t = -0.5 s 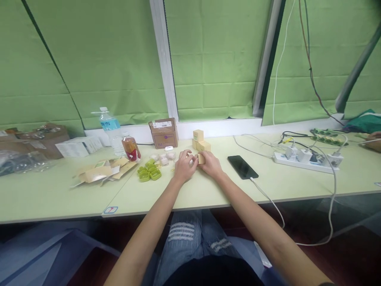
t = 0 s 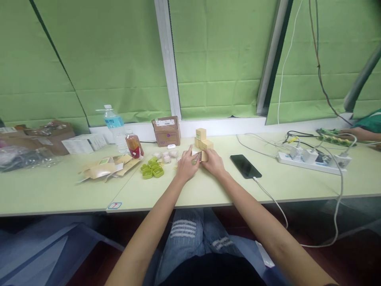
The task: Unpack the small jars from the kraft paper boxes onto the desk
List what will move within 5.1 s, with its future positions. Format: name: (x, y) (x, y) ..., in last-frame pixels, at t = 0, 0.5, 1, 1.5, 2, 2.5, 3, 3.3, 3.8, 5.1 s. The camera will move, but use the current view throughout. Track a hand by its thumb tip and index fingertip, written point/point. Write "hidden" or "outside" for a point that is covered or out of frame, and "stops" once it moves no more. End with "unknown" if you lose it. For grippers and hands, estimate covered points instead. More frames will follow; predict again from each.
small kraft paper box: (203, 156) (199, 159) (204, 155) (209, 155) (215, 155) stops
small pale pink jar: hidden hidden hidden hidden hidden (191, 155) (193, 155) (194, 155) (194, 155) (193, 164)
left hand: (199, 160)/(201, 156) (195, 161)/(197, 161) (189, 152)/(191, 152) (188, 153)/(190, 154) (191, 156)/(193, 157) (185, 150)/(183, 153) (195, 154)/(195, 148) (195, 154)/(197, 148) (193, 151)/(196, 149) (192, 149)/(194, 150)
right hand: (201, 161)/(202, 152) (198, 163)/(195, 156) (206, 159)/(205, 151) (204, 159)/(200, 150) (192, 166)/(194, 150) (190, 162)/(190, 149) (196, 158)/(192, 146) (196, 158)/(192, 147) (194, 157)/(190, 147) (194, 156)/(194, 146)

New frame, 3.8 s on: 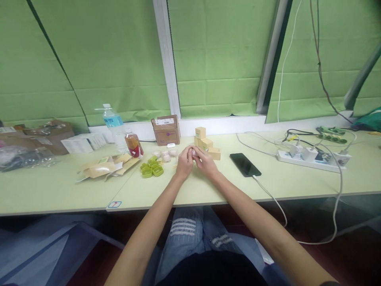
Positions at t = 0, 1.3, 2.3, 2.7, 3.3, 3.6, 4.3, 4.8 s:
green jar holder: hidden (195, 150) (195, 153) (195, 153) (194, 154) (171, 152) (168, 157) (167, 157)
small pale pink jar: (193, 153) (193, 163) stops
left hand: (192, 150)/(195, 147) (192, 148)/(193, 148) (193, 152)/(194, 153) (193, 149)/(194, 155) (193, 148)/(196, 154) (172, 147)/(175, 154) (174, 153)/(171, 149) (174, 154)/(173, 157)
right hand: (194, 156)/(189, 146) (193, 155)/(194, 144) (192, 159)/(194, 148) (192, 157)/(193, 147) (191, 155)/(192, 148) (187, 158)/(188, 150) (194, 156)/(192, 154) (194, 156)/(192, 154)

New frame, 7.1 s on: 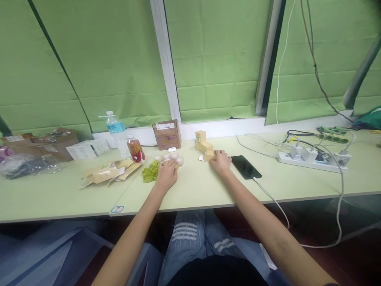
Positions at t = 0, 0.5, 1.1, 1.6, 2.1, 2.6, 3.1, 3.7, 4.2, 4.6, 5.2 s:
small kraft paper box: (209, 156) (199, 152) (200, 157) (202, 160) (202, 162) (200, 162) (201, 163) (203, 160) (203, 159) (202, 158) (195, 154)
left hand: (176, 169)/(180, 163) (198, 160)/(197, 146) (198, 164)/(196, 153) (199, 162)/(198, 156) (200, 164)/(198, 157) (199, 165)/(198, 159) (200, 165)/(199, 159) (194, 162)/(199, 161) (197, 162)/(198, 163) (195, 161)/(196, 154) (197, 157)/(187, 147)
right hand: (213, 160)/(214, 154) (198, 158)/(201, 144) (199, 161)/(198, 152) (202, 163)/(199, 156) (202, 164)/(198, 158) (202, 164)/(196, 159) (200, 165)/(197, 159) (201, 164)/(199, 156) (201, 165)/(199, 152) (201, 164)/(200, 151) (200, 156)/(195, 154)

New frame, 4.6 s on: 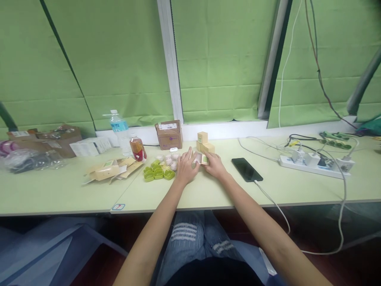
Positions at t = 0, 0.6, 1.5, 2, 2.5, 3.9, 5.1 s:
small kraft paper box: (204, 159) (197, 154) (107, 165) (112, 173) (106, 169) (102, 178) (102, 178)
small kraft paper box: (209, 148) (209, 148) (209, 148) (209, 148) (207, 148) (205, 158) (206, 157)
left hand: (197, 162)/(198, 154) (199, 157)/(189, 147) (111, 164)/(114, 157) (134, 176)/(126, 172) (123, 168)/(118, 167) (204, 160)/(204, 154) (202, 161)/(203, 161)
right hand: (202, 165)/(201, 151) (201, 157)/(197, 155) (199, 160)/(200, 165) (201, 159)/(201, 163) (205, 152)/(213, 146) (202, 164)/(202, 156) (206, 163)/(205, 156)

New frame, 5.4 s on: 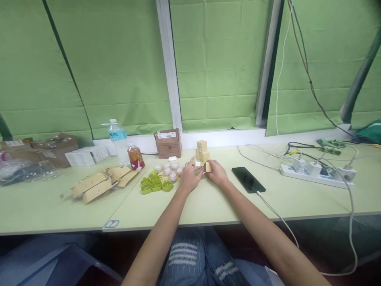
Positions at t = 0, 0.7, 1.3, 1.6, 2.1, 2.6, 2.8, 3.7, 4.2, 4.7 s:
small kraft paper box: (207, 167) (207, 166) (222, 166) stops
green jar holder: hidden (200, 165) (195, 166) (192, 163) (198, 162) hidden hidden (196, 161) (185, 160) (199, 164)
small pale pink jar: hidden hidden hidden (196, 163) (198, 164) (199, 165) (199, 166) (198, 162) (194, 171) hidden
left hand: (203, 171)/(203, 168) (194, 163)/(195, 164) (192, 162)/(192, 165) (191, 159)/(190, 163) (203, 163)/(199, 157) (199, 162)/(201, 161) (199, 162)/(201, 162) (196, 158)/(197, 157) (184, 155)/(184, 156) (200, 160)/(198, 158)
right hand: (206, 172)/(206, 164) (206, 172)/(206, 163) (210, 166)/(208, 154) (196, 170)/(196, 157) (199, 166)/(198, 156) (198, 167)/(195, 160) (198, 167)/(194, 160) (198, 165)/(194, 157) (192, 172)/(190, 164) (197, 167)/(196, 156)

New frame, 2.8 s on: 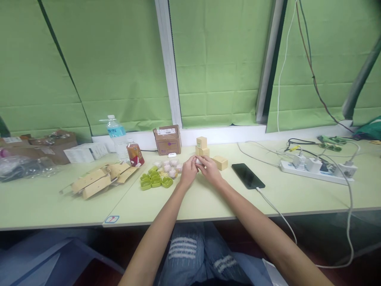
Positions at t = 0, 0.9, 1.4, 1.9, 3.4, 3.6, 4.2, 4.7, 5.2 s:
green jar holder: hidden (195, 158) (185, 156) (199, 161) stops
left hand: (198, 158)/(201, 159) (196, 154)/(196, 153) (183, 151)/(183, 152) (199, 156)/(197, 154) (198, 158)/(200, 158) (198, 157)/(200, 159) (199, 155)/(201, 166) (198, 157)/(200, 164) (196, 154)/(199, 161)
right hand: (197, 163)/(193, 157) (197, 162)/(194, 154) (191, 168)/(189, 160) (196, 163)/(195, 153) stops

